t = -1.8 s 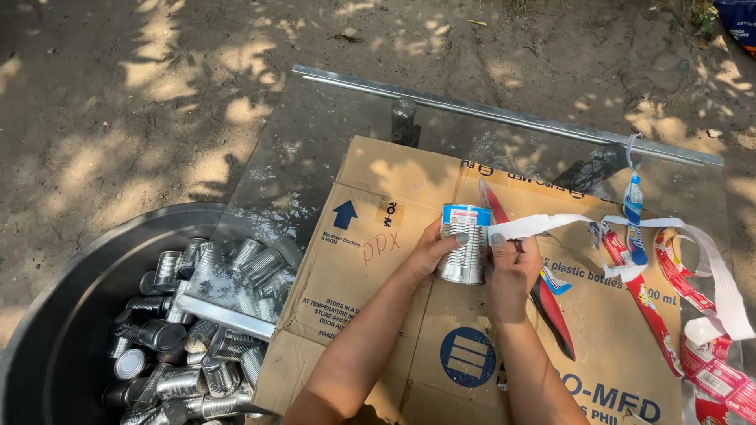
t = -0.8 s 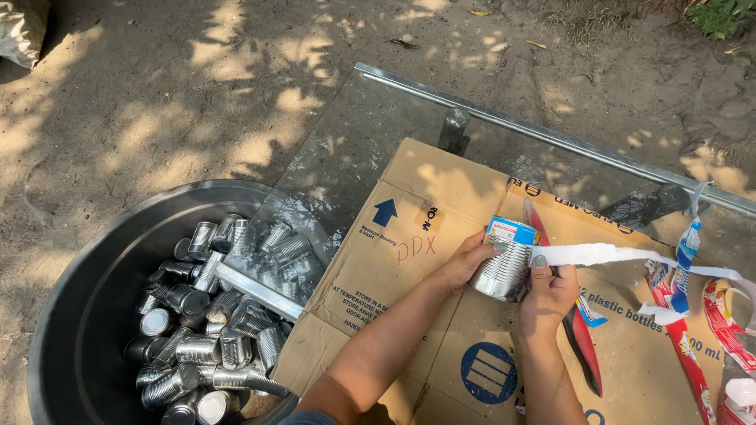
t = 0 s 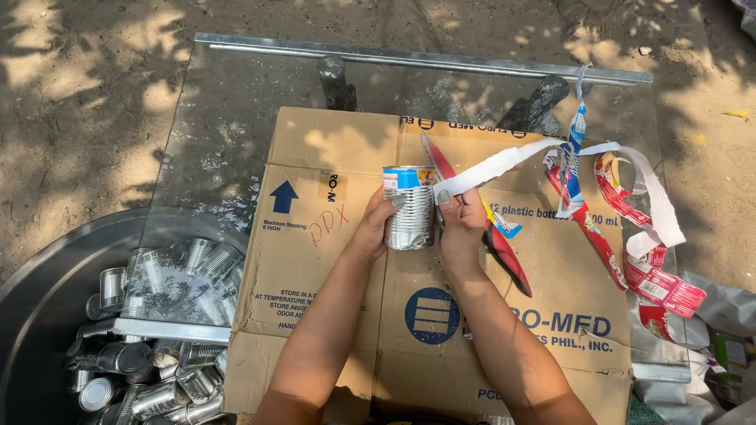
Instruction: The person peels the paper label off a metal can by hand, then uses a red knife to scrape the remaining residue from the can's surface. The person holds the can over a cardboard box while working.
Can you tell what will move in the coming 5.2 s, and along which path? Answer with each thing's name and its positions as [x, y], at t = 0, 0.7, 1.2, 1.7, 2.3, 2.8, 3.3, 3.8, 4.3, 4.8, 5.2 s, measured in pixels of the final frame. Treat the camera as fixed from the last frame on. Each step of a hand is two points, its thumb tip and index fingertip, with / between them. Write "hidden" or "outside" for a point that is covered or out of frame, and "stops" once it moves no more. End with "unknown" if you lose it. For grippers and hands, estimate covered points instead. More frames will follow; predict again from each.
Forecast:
long paper label strip: [502, 163] [497, 153] [509, 160] [523, 173] [512, 150] [535, 180] [533, 175] [547, 179] [553, 172] [547, 168] [554, 172]
left hand: [402, 198]/[409, 182] [400, 199]/[408, 186] [402, 200]/[411, 182] [397, 198]/[409, 182] [396, 198]/[407, 186] [397, 197]/[403, 174] [398, 189]/[408, 174] [399, 184]/[408, 170] [406, 193]/[410, 177] [406, 195]/[411, 178] [421, 209]/[408, 181]
right hand: [441, 192]/[445, 182] [443, 192]/[444, 193] [452, 189]/[452, 187] [449, 189]/[455, 184] [428, 199]/[449, 178] [447, 190]/[451, 189] [456, 196]/[448, 192] stops

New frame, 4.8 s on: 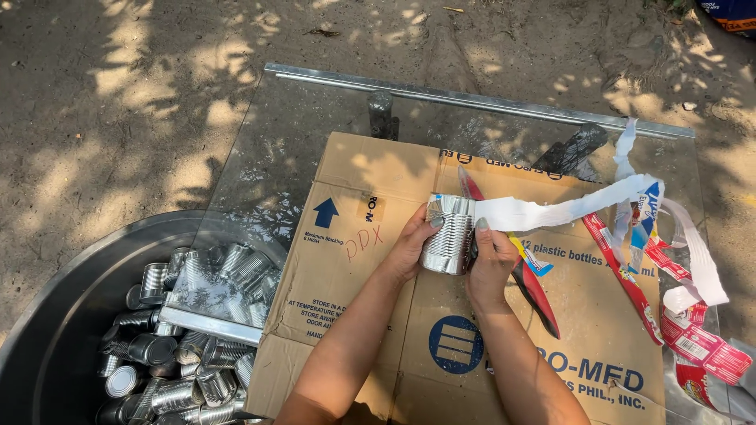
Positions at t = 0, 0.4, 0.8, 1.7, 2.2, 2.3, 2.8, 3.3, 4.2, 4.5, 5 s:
long paper label strip: [579, 208] [585, 212] [578, 220] [589, 236] [602, 236] [601, 247] [604, 237] [610, 255] [585, 205] [579, 193] [579, 198]
left hand: [439, 220]/[445, 206] [453, 235]/[443, 207] [456, 242]/[440, 213] [459, 245]/[444, 218] [452, 239]/[442, 215] [449, 236]/[444, 213] [448, 241]/[445, 215] [442, 225]/[447, 209] [459, 237]/[460, 216] [442, 225]/[451, 217] [429, 207]/[457, 212]
right hand: [482, 226]/[476, 225] [483, 226]/[482, 223] [484, 222]/[487, 214] [482, 219]/[492, 214] [485, 220]/[488, 211] [497, 210]/[490, 216] [486, 221]/[491, 213] [483, 223]/[490, 212] [493, 218]/[487, 239] [504, 216]/[501, 224] [504, 229]/[524, 222]

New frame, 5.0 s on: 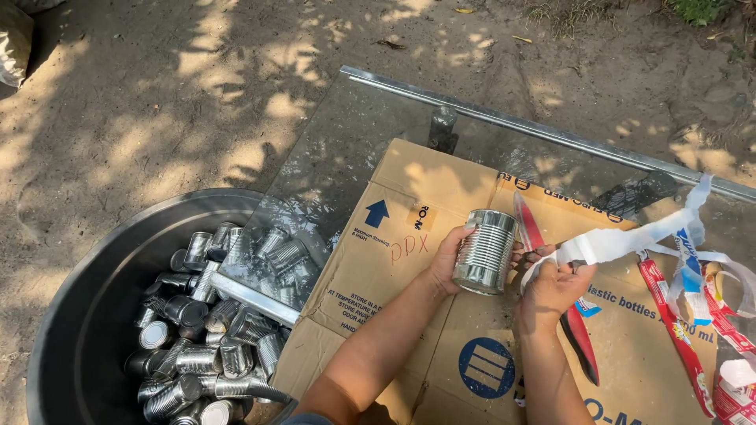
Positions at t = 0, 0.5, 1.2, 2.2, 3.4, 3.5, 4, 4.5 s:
ribbed metal can: [484, 251] [460, 240] [454, 249] [484, 247] [466, 245] [467, 245] [481, 263] [482, 265]
long paper label strip: [632, 240] [643, 210] [682, 198] [692, 273] [682, 332] stops
red knife: [560, 293] [560, 293] [560, 293] [560, 293] [551, 264] [568, 260] [557, 269] [566, 274]
left hand: [479, 222]/[504, 232] [437, 213]/[475, 204] [434, 221]/[459, 223] [471, 222]/[513, 231] [449, 218]/[480, 224] [451, 220]/[479, 224] [473, 245]/[486, 236] [478, 247]/[490, 234]
right hand: [550, 257]/[573, 254] [490, 258]/[489, 279] [502, 244]/[514, 248] [701, 360]/[694, 313] [560, 307]/[569, 293] [570, 305]/[583, 290] [535, 267]/[556, 261] [523, 256]/[518, 262]

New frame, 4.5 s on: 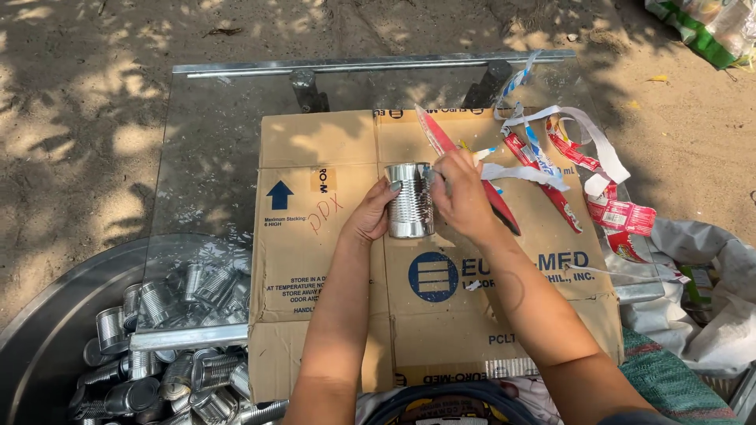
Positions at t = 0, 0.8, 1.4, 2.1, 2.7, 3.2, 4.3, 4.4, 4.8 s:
ribbed metal can: [409, 201] [382, 183] [380, 160] [388, 178] [388, 176] [392, 181] [400, 185] [400, 186] [396, 181]
red knife: [472, 175] [470, 178] [439, 126] [408, 113] [404, 119] [407, 119] [418, 123] [416, 127] [419, 121]
left hand: [399, 185]/[404, 171] [355, 161]/[384, 159] [352, 139]/[385, 137] [369, 154]/[388, 150] [370, 149]/[393, 148] [373, 153]/[393, 153] [383, 155]/[399, 157] [382, 155]/[399, 158] [377, 150]/[397, 155]
right hand: [435, 175]/[433, 182] [477, 196]/[481, 162] [447, 130]/[441, 115] [413, 123]/[397, 117] [412, 125]/[394, 121] [416, 125]/[395, 122] [424, 128]/[402, 126] [422, 130]/[400, 132] [428, 129]/[405, 124]

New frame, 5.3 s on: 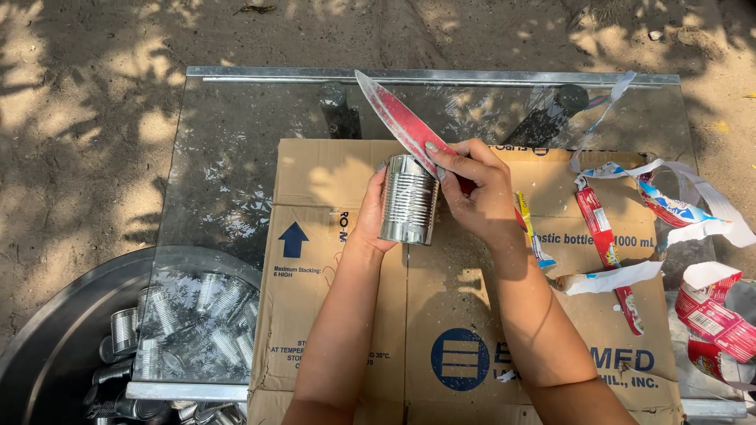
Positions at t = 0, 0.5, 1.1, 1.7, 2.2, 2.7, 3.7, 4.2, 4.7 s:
red knife: [444, 159] [430, 166] [429, 167] [431, 174] [435, 170] [437, 170] [440, 171] [439, 180] [440, 168]
left hand: [383, 160]/[419, 168] [380, 161]/[416, 169] [383, 162]/[416, 167] [385, 168]/[410, 173] [388, 165]/[420, 174] [389, 163]/[414, 170] [393, 175]/[408, 179] [392, 174]/[410, 178] [394, 169]/[413, 174]
right hand: [445, 168]/[426, 152] [438, 168]/[417, 162] [440, 168]/[415, 162] [445, 175]/[414, 173] [442, 178]/[424, 172] [443, 175]/[416, 170] [441, 174]/[422, 169] [440, 182]/[411, 178] [444, 177]/[427, 167]

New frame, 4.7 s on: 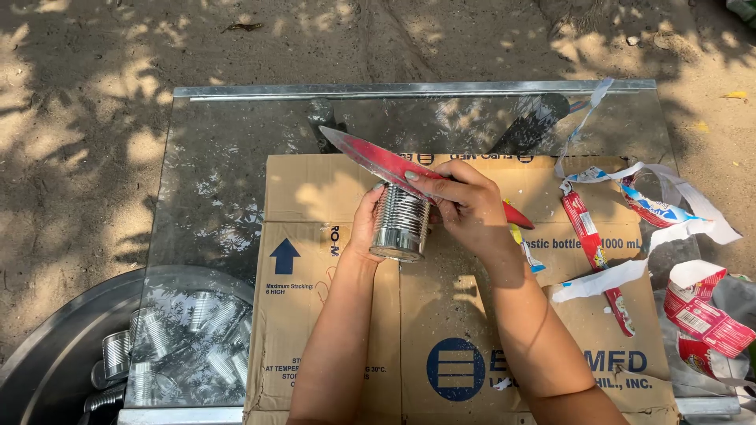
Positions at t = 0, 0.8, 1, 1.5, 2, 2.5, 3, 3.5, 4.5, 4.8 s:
red knife: [425, 181] [428, 190] [426, 191] [442, 179] [429, 186] [436, 187] [452, 180] [436, 184] [430, 192] [435, 194]
right hand: [429, 190]/[412, 180] [430, 191]/[406, 191] [431, 195]/[405, 195] [444, 187]/[431, 177] [432, 189]/[411, 187] [437, 186]/[425, 182] [451, 183]/[433, 177] [434, 190]/[427, 164] [426, 193]/[414, 177] [428, 199]/[425, 173]

